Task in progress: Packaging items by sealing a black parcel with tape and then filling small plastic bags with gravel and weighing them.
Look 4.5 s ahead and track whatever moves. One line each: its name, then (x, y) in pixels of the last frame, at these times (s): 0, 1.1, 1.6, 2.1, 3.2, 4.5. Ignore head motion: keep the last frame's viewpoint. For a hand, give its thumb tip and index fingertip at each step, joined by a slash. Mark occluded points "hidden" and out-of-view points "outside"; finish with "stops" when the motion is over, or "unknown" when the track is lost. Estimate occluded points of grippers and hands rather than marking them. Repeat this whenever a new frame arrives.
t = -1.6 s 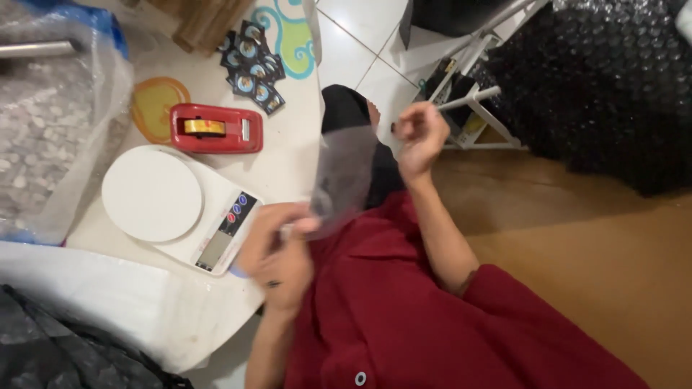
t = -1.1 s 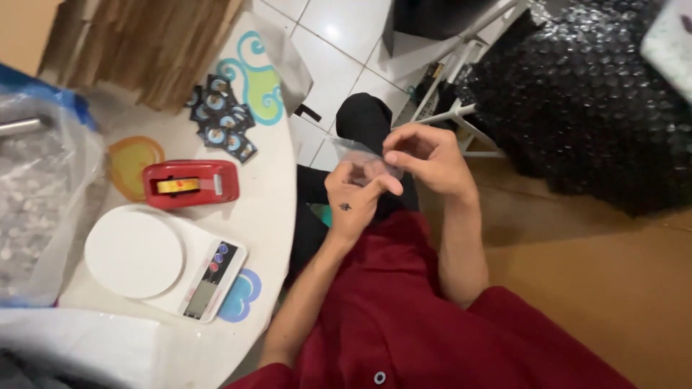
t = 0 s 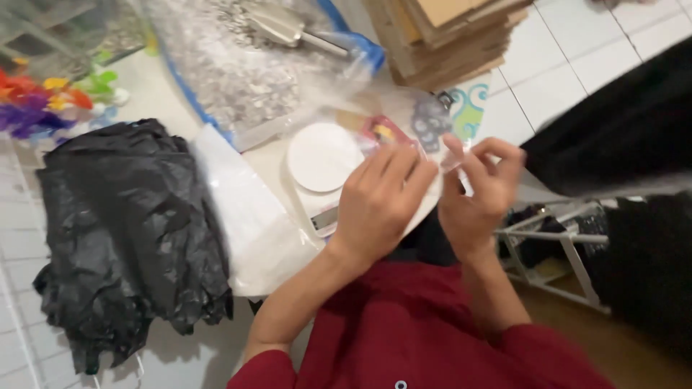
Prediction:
small clear plastic bag: (416, 130) (394, 106) (460, 109) (405, 177) (336, 153) (197, 124)
metal scoop: (283, 27) (283, 27) (283, 27) (283, 27) hidden (312, 37)
left hand: (429, 164)/(422, 175) (417, 173)/(410, 191) (439, 197)/(432, 213) (364, 136)/(410, 139) (294, 129)/(300, 86) (138, 134)/(171, 102)
right hand: (452, 152)/(447, 154) (408, 100)/(390, 63) (514, 78)/(437, 46) (373, 192)/(383, 154) (300, 182)/(301, 94) (327, 20)/(346, 31)

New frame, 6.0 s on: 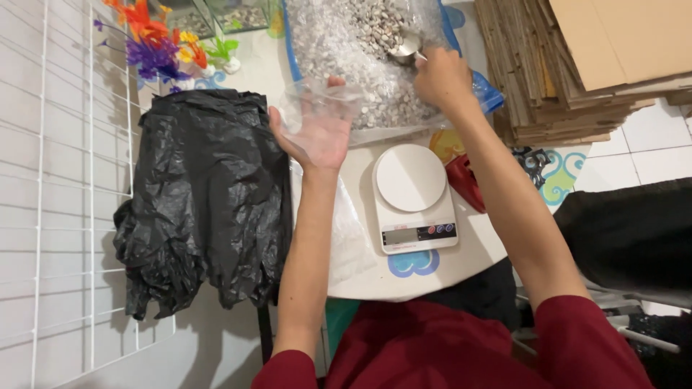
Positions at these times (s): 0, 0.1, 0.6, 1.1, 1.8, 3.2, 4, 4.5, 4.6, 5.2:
small clear plastic bag: (319, 117) (316, 117) (313, 119) (313, 115) (316, 116) (325, 106) (335, 123) (327, 111) (323, 111) (309, 109)
metal scoop: (407, 46) (405, 45) (404, 46) (403, 42) (405, 38) (451, 113) (371, 116) (397, 98) (423, 90) (420, 25)
left hand: (270, 107)/(306, 82) (270, 109)/(303, 83) (264, 109)/(296, 85) (265, 108)/(298, 86) (266, 106)/(306, 85) (272, 105)/(301, 81) (296, 102)/(343, 78) (289, 103)/(316, 104) (283, 104)/(307, 107) (266, 109)/(291, 87)
right hand: (420, 63)/(426, 72) (419, 65)/(424, 72) (417, 63)/(423, 73) (420, 65)/(422, 74) (430, 55)/(430, 73) (504, 140)/(491, 117) (408, 135)/(433, 156) (430, 129)/(429, 111) (462, 115)/(456, 107) (448, 54)/(444, 43)

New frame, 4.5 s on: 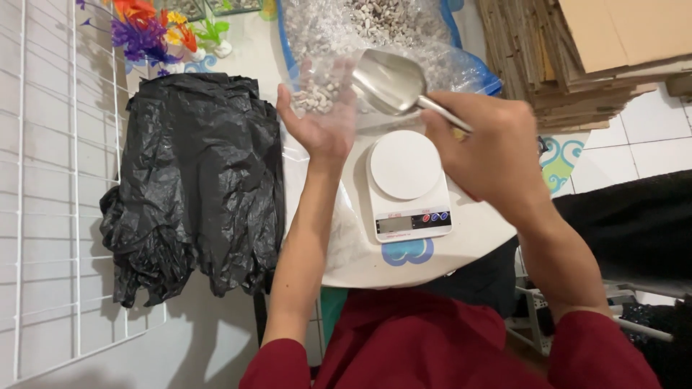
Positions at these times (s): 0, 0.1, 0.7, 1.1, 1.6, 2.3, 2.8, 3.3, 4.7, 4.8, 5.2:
small clear plastic bag: (322, 97) (317, 97) (303, 94) (305, 94) (311, 97) (313, 92) (315, 89) (331, 95) (311, 96) stops
metal scoop: (394, 83) (420, 75) (418, 10) (409, 17) (400, 24) (420, 14) (441, 34) (394, 96) (454, 28) (454, 13) (387, 31)
left hand: (282, 87)/(312, 90) (275, 88)/(301, 93) (258, 93)/(285, 71) (260, 94)/(287, 77) (263, 88)/(316, 67) (264, 86)/(307, 68) (270, 82)/(299, 82) (296, 81)/(326, 53) (277, 90)/(305, 61) (272, 94)/(300, 60) (272, 97)/(298, 106)
right hand: (427, 114)/(425, 96) (460, 100)/(454, 92) (448, 40)/(444, 30) unknown

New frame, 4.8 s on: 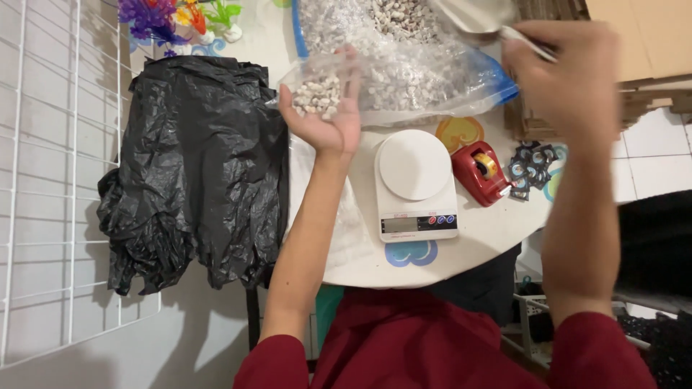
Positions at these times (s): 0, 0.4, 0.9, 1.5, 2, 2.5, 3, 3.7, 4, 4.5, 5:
small clear plastic bag: (320, 92) (319, 92) (321, 90) (321, 90) (333, 90) (338, 95) (334, 92) (333, 92) (339, 92) (399, 67) (458, 100)
metal scoop: (478, 15) (407, 27) (412, 23) (472, 19) (435, 89) (382, 91) (410, 75) (410, 22) (446, 21) stops
left hand: (285, 86)/(315, 54) (284, 90)/(308, 101) (286, 89)/(316, 75) (285, 88)/(319, 88) (298, 83)/(328, 71) (304, 84)/(333, 55) (303, 84)/(330, 62) (301, 84)/(322, 64) (310, 80)/(336, 67) (329, 87)/(387, 62) (430, 117)/(423, 99)
right hand: (507, 44)/(496, 42) (434, 44)/(451, 55) (438, 50)/(441, 64) (500, 60)/(489, 61) (481, 116)/(471, 95) (431, 113)/(431, 117) (460, 99)/(454, 76) (431, 43)/(436, 27) (412, 104)/(404, 19) (458, 37)/(443, 46) (534, 33)/(513, 25)

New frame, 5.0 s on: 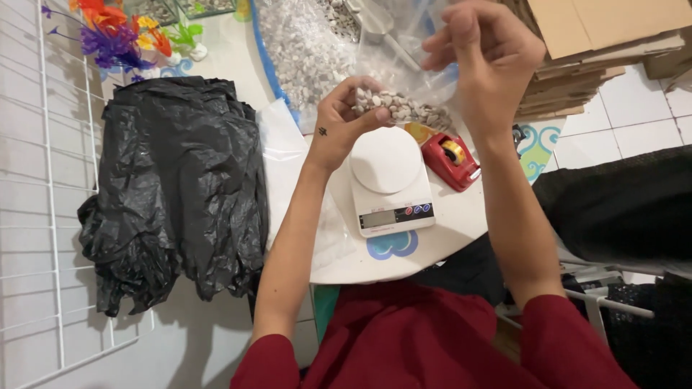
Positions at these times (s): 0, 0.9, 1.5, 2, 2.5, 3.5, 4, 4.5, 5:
small clear plastic bag: (409, 92) (390, 139) (391, 138) (392, 132) (389, 141) (343, 92) (352, 94) (359, 94) (360, 97)
left hand: (389, 111)/(381, 94) (388, 132)/(382, 117) (373, 112)/(380, 114) (393, 157)/(386, 109) (391, 158)/(394, 137) (306, 86)/(311, 76) (321, 87)/(322, 74) (326, 90)/(326, 76) (332, 91)/(332, 79)
right hand: (459, 21)/(445, 15) (440, 102)/(415, 106) (391, 163)/(395, 126) (399, 154)/(404, 120) (394, 158)/(401, 138) (390, 231)/(421, 179) (402, 219)/(420, 182) (403, 217)/(419, 193) (441, 181)/(480, 149)

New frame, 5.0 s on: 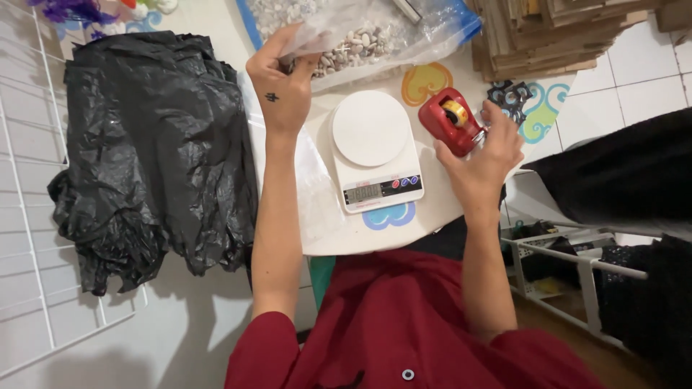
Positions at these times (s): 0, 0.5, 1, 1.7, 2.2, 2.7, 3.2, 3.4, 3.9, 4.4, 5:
small clear plastic bag: (351, 49) (360, 66) (387, 101) (381, 105) (375, 125) (375, 129) (375, 129) (375, 129) (375, 129) (375, 129) (365, 106)
red tape dispenser: (452, 121) (456, 110) (466, 103) stops
left hand: (319, 41)/(319, 26) (338, 52)/(347, 46) (385, 90)/(372, 71) (359, 93)/(365, 93) (331, 69)/(349, 68) (255, 31)/(300, 54) (257, 32)/(301, 55) (258, 30)/(302, 55) (259, 33)/(300, 56) (260, 32)/(300, 58) (343, 60)/(360, 68)
right hand: (441, 143)/(484, 107) (437, 117)/(482, 89) (384, 131)/(390, 96) (424, 94)/(416, 93) (424, 102)/(413, 85) (477, 91)/(435, 75) (474, 89)/(435, 78) (472, 90)/(434, 78) (471, 89)/(434, 79) (458, 91)/(433, 76) (387, 34)/(374, 47)

